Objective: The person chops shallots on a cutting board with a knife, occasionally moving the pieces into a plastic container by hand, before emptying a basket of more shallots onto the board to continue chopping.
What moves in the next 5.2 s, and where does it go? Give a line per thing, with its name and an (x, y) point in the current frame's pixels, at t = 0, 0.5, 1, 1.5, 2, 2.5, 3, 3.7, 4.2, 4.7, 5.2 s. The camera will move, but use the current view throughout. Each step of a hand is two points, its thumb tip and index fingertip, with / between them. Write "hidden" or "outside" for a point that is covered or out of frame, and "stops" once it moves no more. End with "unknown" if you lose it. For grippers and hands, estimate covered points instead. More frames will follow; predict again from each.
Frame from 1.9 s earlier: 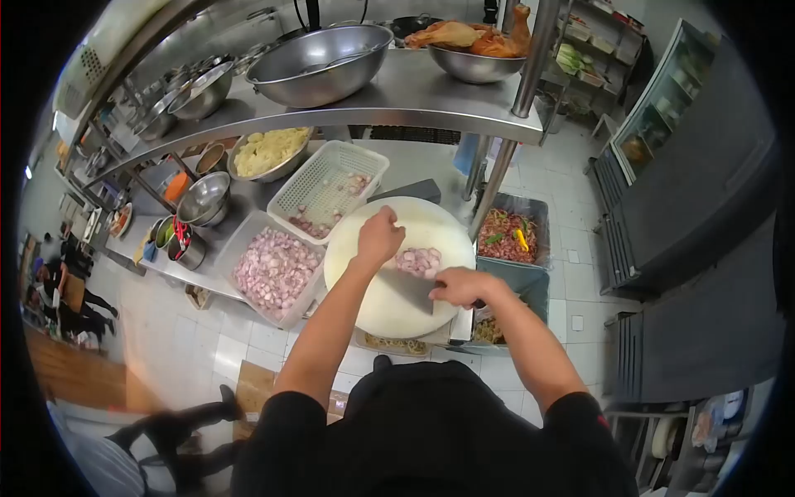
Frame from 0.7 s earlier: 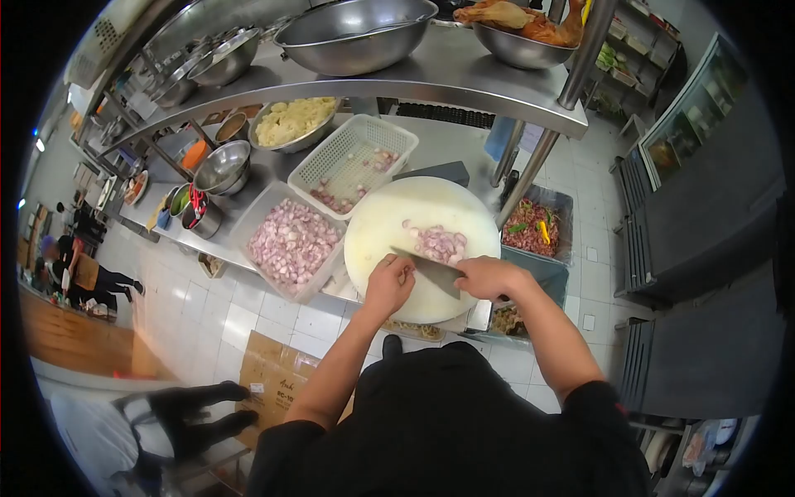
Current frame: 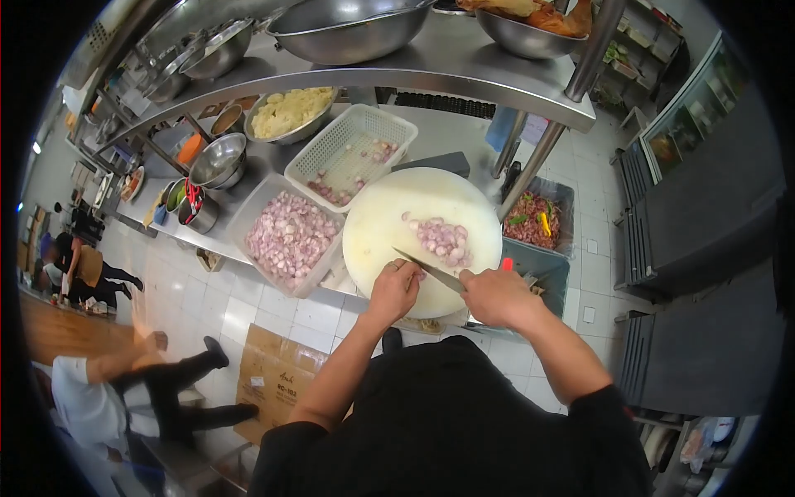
large kitchen knife: (441, 276) (440, 278) (447, 277) (445, 278) (440, 279) (439, 280) (445, 270) (460, 237) (483, 272) (354, 243) (349, 251)
pile of sliced shallots: (442, 240) (442, 240) (442, 240) (442, 240) (442, 240) (442, 240) (442, 240) (437, 247) (438, 259) (333, 223) (286, 244)
left hand: (415, 277)/(418, 274) (414, 278)/(417, 274) (425, 277)/(422, 272) (418, 277)/(424, 274) (417, 279)/(421, 276) (417, 278)/(419, 274) (460, 299)/(459, 257) (449, 280)/(420, 221) (448, 284)/(430, 219) (348, 226)/(339, 215) (308, 232)/(294, 221)
right hand: (476, 296)/(473, 288) (470, 301)/(470, 294) (471, 297)/(476, 287) (478, 296)/(476, 289) (471, 297)/(473, 289) (465, 298)/(470, 290) (477, 295)/(479, 274) (476, 269)/(478, 261) (498, 297)/(494, 297) (352, 257)/(354, 258) (367, 271)/(368, 271)

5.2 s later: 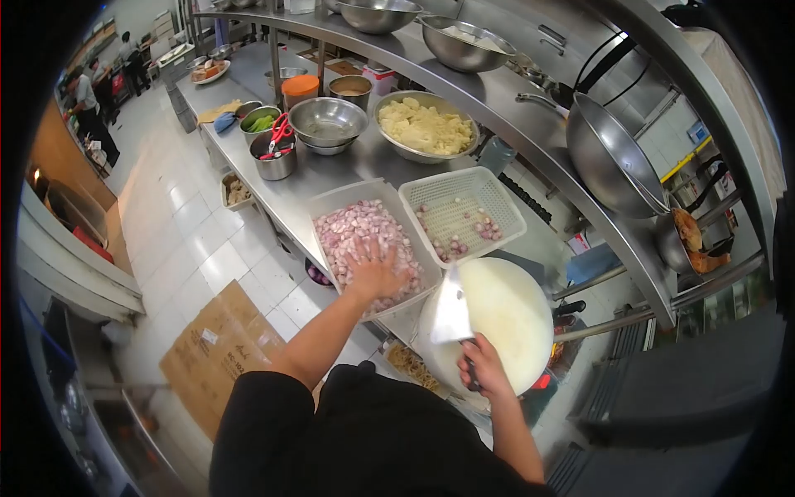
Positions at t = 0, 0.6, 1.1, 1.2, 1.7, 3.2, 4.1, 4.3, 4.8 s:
large kitchen knife: (453, 317) (487, 343) (476, 300) (493, 310) (496, 319) (504, 321) stops
left hand: (407, 267)/(391, 244) (488, 341)/(486, 307) (398, 274)/(397, 253) (409, 324)/(417, 306) (389, 345)/(399, 336) (496, 221)/(494, 213) (441, 264)/(446, 259) (456, 260)/(454, 261) (463, 246)/(461, 247)
right hand: (464, 344)/(460, 342) (490, 369)/(487, 370) (478, 331)/(478, 324) (491, 342)/(492, 335) (490, 350)/(492, 344) stops

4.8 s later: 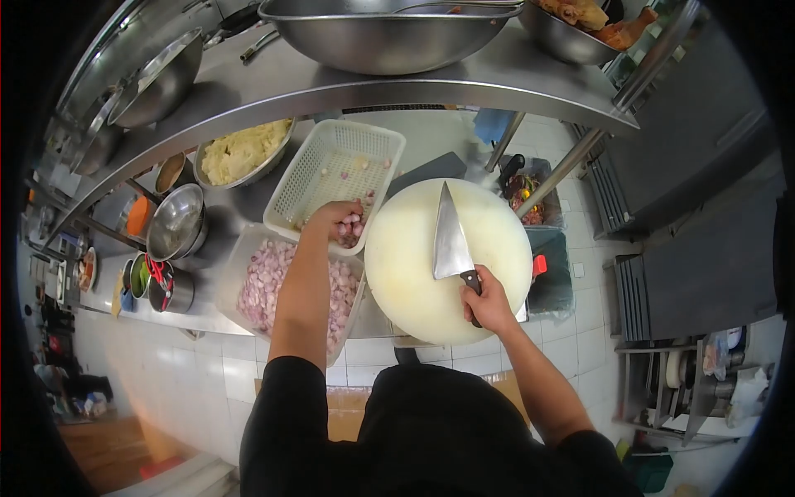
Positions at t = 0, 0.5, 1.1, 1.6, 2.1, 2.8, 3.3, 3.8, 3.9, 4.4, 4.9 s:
large kitchen knife: (452, 245) (465, 249) (514, 255) (509, 257) (504, 264) (488, 260) (514, 254) (523, 261) (540, 259) (525, 257) (513, 272)
handful of whole peeled shallots: (349, 226) (410, 239) (444, 260) (434, 265) stops
left hand: (360, 209)/(358, 213) (423, 245)/(420, 238) (473, 277)/(458, 247) (406, 348)/(370, 352) (451, 490)/(445, 489) outside outside (422, 473)/(409, 472) (415, 452)/(400, 448) (458, 302)/(450, 283) (455, 304)/(454, 285)
right hand: (461, 289)/(462, 274) (476, 286)/(474, 273) (533, 281)/(526, 266) (532, 281)/(524, 267) (519, 284)/(516, 260) (509, 278)/(512, 270) (521, 274)/(526, 278) (534, 289)/(535, 278) (543, 297)/(543, 285) (531, 300)/(534, 288) (514, 313)/(520, 297)

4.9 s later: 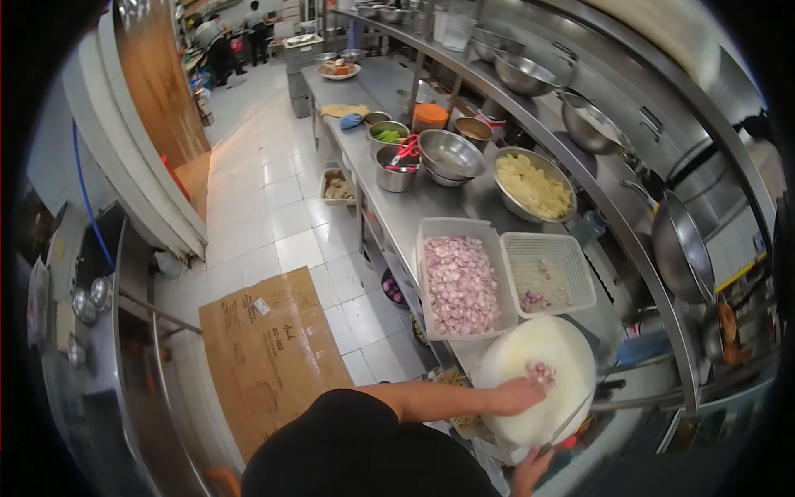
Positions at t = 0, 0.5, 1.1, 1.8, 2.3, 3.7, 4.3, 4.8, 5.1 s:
large kitchen knife: (565, 425) (543, 404) (533, 414) (539, 420) (552, 424) (540, 421) (541, 422) (538, 419) (537, 432)
left hand: (530, 401)/(541, 393) (519, 414)/(520, 410) (517, 415)/(524, 412) (520, 413)/(525, 411) (524, 414)/(527, 412) (520, 413)/(526, 411) (520, 413)/(526, 411) (519, 413)/(524, 411) (538, 368)/(542, 358)
right hand: (538, 445)/(547, 443) (544, 441)/(553, 430) (540, 447)/(548, 442) (546, 450)/(551, 445) stops

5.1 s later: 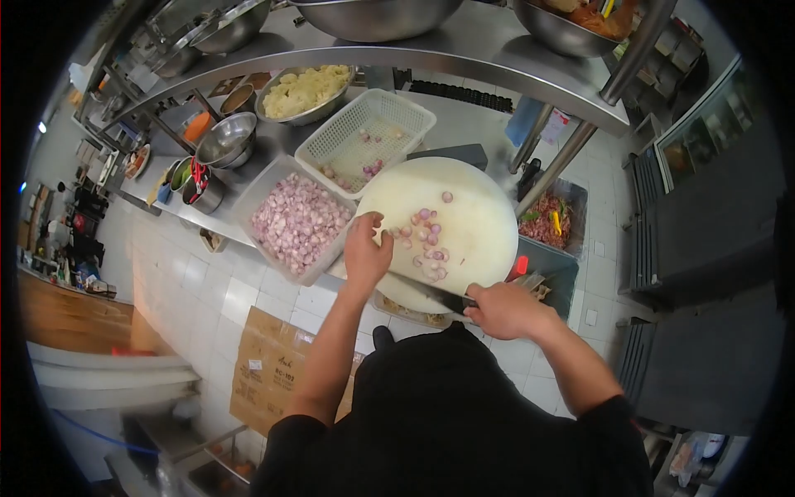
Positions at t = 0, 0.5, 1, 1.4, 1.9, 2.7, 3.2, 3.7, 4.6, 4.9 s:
large kitchen knife: (437, 296) (444, 278) (435, 282) (447, 267) (432, 273) (429, 275) (427, 276) (421, 275) (437, 272) (427, 276)
peeled shallot: (384, 231) (415, 279) (412, 278) (420, 271) (417, 273) (415, 275) (414, 275) (414, 278) (409, 279) (408, 276)
left hand: (389, 233)/(383, 222) (416, 285)/(414, 278) (414, 283)/(414, 277) (419, 275)/(419, 267) (415, 280)/(416, 273) (414, 281)/(414, 274) stops
right hand: (472, 310)/(482, 300) (478, 304)/(488, 294) (466, 304)/(477, 294) (478, 295)/(490, 287) (470, 300)/(480, 292) (466, 299)/(475, 291) (461, 300)/(471, 292) (461, 301)/(468, 293) (470, 298)/(478, 290) (469, 301)/(471, 292)

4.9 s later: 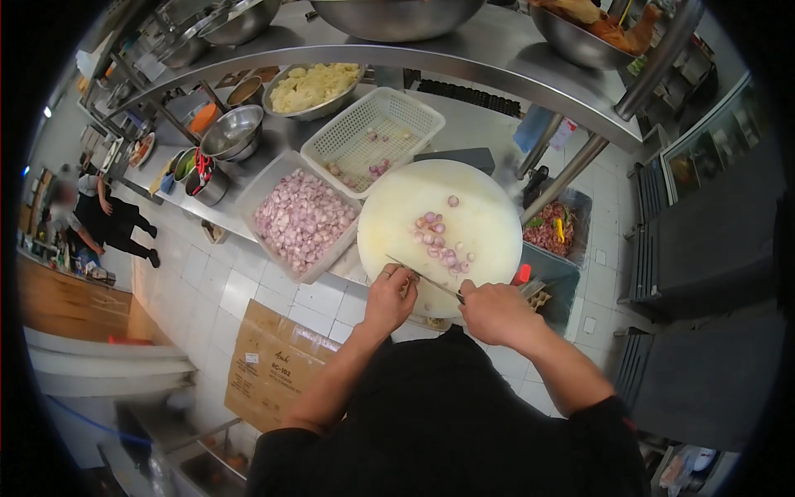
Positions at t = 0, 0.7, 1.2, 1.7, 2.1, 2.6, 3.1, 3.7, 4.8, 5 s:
large kitchen knife: (431, 281) (442, 273) (438, 289) (437, 289) (431, 286) (430, 290) (444, 279) (446, 265) (444, 287) (438, 288)
peeled shallot: hidden hidden hidden hidden hidden hidden hidden (402, 245) (422, 281) (423, 288)
left hand: (413, 282)/(411, 278) (424, 287)/(424, 278) (420, 293)/(421, 286) (420, 291)/(421, 286) (420, 291)/(420, 287) (418, 291)/(419, 288) (411, 279)/(411, 275) (412, 245)/(408, 241) (420, 286)/(424, 283) (416, 293)/(422, 290)
right hand: (472, 308)/(474, 299) (477, 307)/(488, 300) (474, 317)/(482, 310) (480, 317)/(480, 309) (477, 319)/(476, 309) (462, 317)/(475, 310) (471, 305)/(481, 300) (468, 284)/(478, 284) (470, 310)/(482, 304) (470, 318)/(478, 308)

